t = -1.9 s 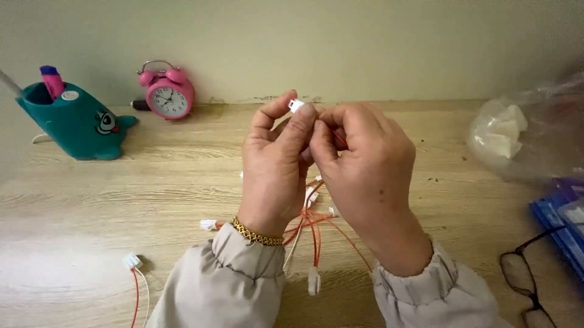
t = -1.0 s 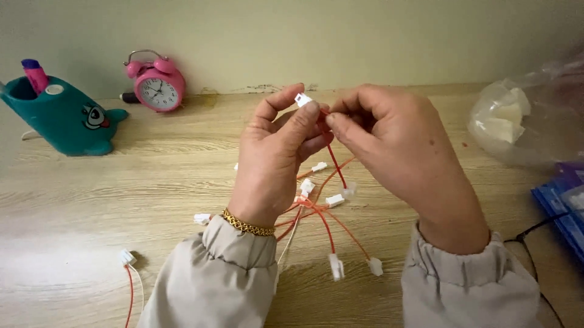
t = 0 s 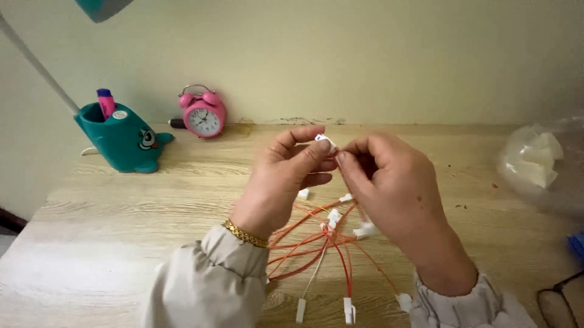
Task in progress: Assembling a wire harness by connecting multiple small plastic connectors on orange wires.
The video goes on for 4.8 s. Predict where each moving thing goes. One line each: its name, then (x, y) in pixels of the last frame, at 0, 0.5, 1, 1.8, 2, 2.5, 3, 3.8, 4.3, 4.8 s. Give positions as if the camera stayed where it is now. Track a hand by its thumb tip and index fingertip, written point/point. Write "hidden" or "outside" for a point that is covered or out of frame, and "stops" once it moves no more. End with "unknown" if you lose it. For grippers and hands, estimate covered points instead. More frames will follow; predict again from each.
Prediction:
red and orange wire harness with white connectors: (349, 210) (347, 211) (352, 233) (347, 236) (347, 236) (347, 236) (347, 236) (355, 241) (339, 229) (347, 238)
small white plastic connector: (303, 193) (303, 193) (290, 181) (274, 165) (253, 164) hidden hidden hidden hidden hidden
left hand: (325, 145)/(322, 134) (319, 150)/(321, 140) (312, 195)/(307, 181) (276, 167)/(284, 158) (254, 170)/(266, 156) (193, 192)/(212, 194) (359, 324)/(353, 313) outside/(361, 327) (347, 317)/(341, 303) (347, 314)/(337, 300)
right hand: (343, 157)/(344, 159) (340, 155)/(340, 160) (370, 166)/(374, 166) (343, 189)/(342, 186) (336, 213)/(333, 209) (376, 251)/(372, 246) (340, 184)/(342, 181) (397, 238)/(401, 233) (367, 146)/(360, 145) (369, 221)/(387, 215)

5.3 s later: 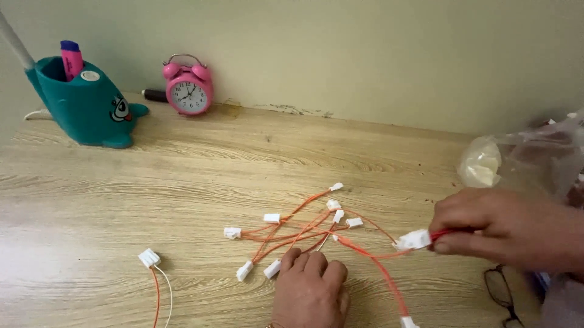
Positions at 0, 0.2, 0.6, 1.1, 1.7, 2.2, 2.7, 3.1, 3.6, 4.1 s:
red and orange wire harness with white connectors: (370, 255) (391, 245) (390, 244) (378, 268) (379, 262) (371, 265) (385, 264) (398, 265) (473, 263) (464, 103)
left hand: (342, 287)/(336, 276) (339, 288)/(337, 277) (339, 281)/(328, 275) (330, 274)/(332, 255) (345, 265)/(336, 252) (341, 269)/(331, 274) (295, 242)/(288, 249) (290, 241)/(284, 250) (287, 230)/(282, 235) (296, 240)/(284, 246)
right hand: (434, 247)/(439, 251) (466, 220)/(461, 234) (434, 231)/(440, 242) (433, 238)/(424, 253) (444, 241)/(427, 253) (384, 291)/(391, 271) (399, 280)/(404, 277) (424, 285)/(417, 273) (527, 283)/(500, 268) (498, 116)/(473, 108)

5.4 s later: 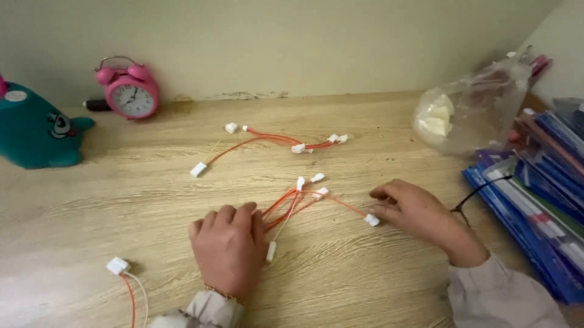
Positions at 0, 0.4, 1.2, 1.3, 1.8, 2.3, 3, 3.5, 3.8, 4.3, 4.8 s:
wire harness with orange, red and white wires: (294, 202) (294, 202) (284, 205) (309, 185) (384, 172) (396, 159) (332, 119) (273, 157) (279, 151) stops
orange wire harness with white connectors: (276, 211) (276, 211) (276, 211) (276, 211) (276, 211) (276, 211) (276, 211) (276, 211) (276, 211) (294, 229) (295, 240)
left hand: (253, 212)/(254, 207) (214, 199)/(212, 197) (213, 200)/(213, 196) (217, 200)/(218, 197) (248, 205)/(244, 205) (254, 213)/(245, 215) (269, 219)/(259, 236) (234, 196)/(232, 204) (223, 196)/(226, 192) (221, 200)/(225, 194) (223, 204)/(225, 199)
right hand: (373, 209)/(373, 197) (320, 197)/(317, 187) (292, 193)/(287, 191) (317, 174)/(311, 166) (385, 147)/(382, 145) (396, 131)/(394, 129) (328, 100)/(324, 98) (247, 132)/(252, 130) (289, 156)/(286, 152) (338, 207)/(341, 201) (340, 214)/(343, 209)

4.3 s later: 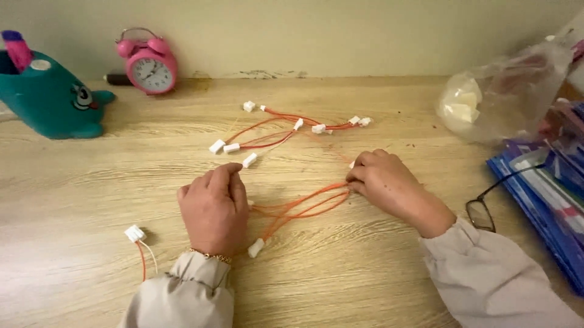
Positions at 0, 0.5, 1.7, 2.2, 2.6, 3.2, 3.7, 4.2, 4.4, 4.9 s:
orange wire harness with white connectors: (306, 205) (308, 213) (326, 203) (335, 209) (341, 218) (364, 198) (397, 156) (398, 157) (394, 168) (388, 180)
small white plastic connector: hidden hidden hidden hidden (284, 221) (265, 124) (285, 105) (284, 98) stops
left hand: (234, 174)/(239, 168) (236, 179)/(238, 173) (269, 208)/(271, 217) (275, 214)/(277, 215) (284, 225)/(286, 223) (260, 122)/(260, 108) (276, 108)/(282, 91) (276, 100)/(282, 83) stops
right hand: (349, 188)/(352, 183) (351, 194)/(355, 190) (391, 205)/(385, 190) (385, 201)/(380, 184) (377, 192)/(363, 195) (320, 152)/(315, 150) (327, 112)/(311, 115) (332, 114)/(320, 119) (325, 117)/(317, 124) (326, 116)/(323, 120)

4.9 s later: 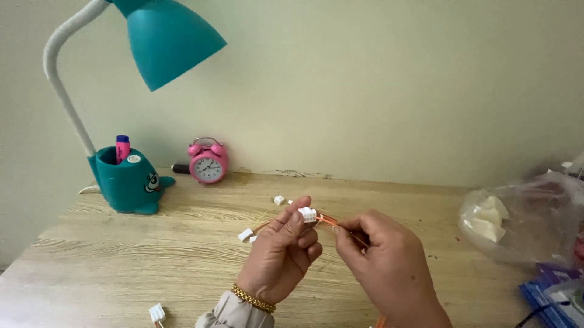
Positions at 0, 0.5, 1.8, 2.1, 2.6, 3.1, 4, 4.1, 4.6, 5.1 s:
orange wire harness with white connectors: (376, 319) (350, 244) (358, 304) (360, 307) (361, 295) (359, 275) (351, 285) (351, 284) (349, 281) (349, 277)
small white plastic connector: (308, 215) (309, 220) (312, 210) (313, 209) (308, 207) (328, 188) (305, 213) (307, 215) (307, 208) (301, 206)
left hand: (299, 215)/(309, 200) (304, 220)/(310, 207) (310, 211)/(311, 203) (306, 211)/(306, 201) (306, 209)/(305, 201) (329, 188)/(330, 185) (305, 215)/(306, 205) (306, 215)/(308, 205) (303, 210)/(309, 198) (298, 207)/(302, 197)
right hand: (342, 234)/(340, 237) (333, 233)/(332, 233) (336, 226)/(334, 221) (328, 227)/(325, 220) (324, 219)/(318, 222) (340, 206)/(333, 205) (320, 228)/(324, 239) (322, 227)/(331, 240) (323, 216)/(328, 232) (318, 214)/(319, 224)

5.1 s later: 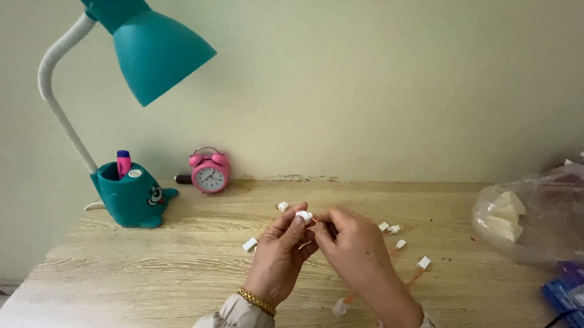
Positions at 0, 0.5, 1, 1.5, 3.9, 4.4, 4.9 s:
orange wire harness with white connectors: (358, 292) (362, 284) (360, 282) (368, 277) hidden hidden hidden
left hand: (301, 219)/(305, 207) (300, 221)/(303, 209) (296, 221)/(303, 209) (294, 220)/(295, 213) unknown
right hand: (321, 226)/(324, 235) (317, 224)/(320, 232) (315, 228)/(314, 226) (312, 226)/(313, 222) unknown

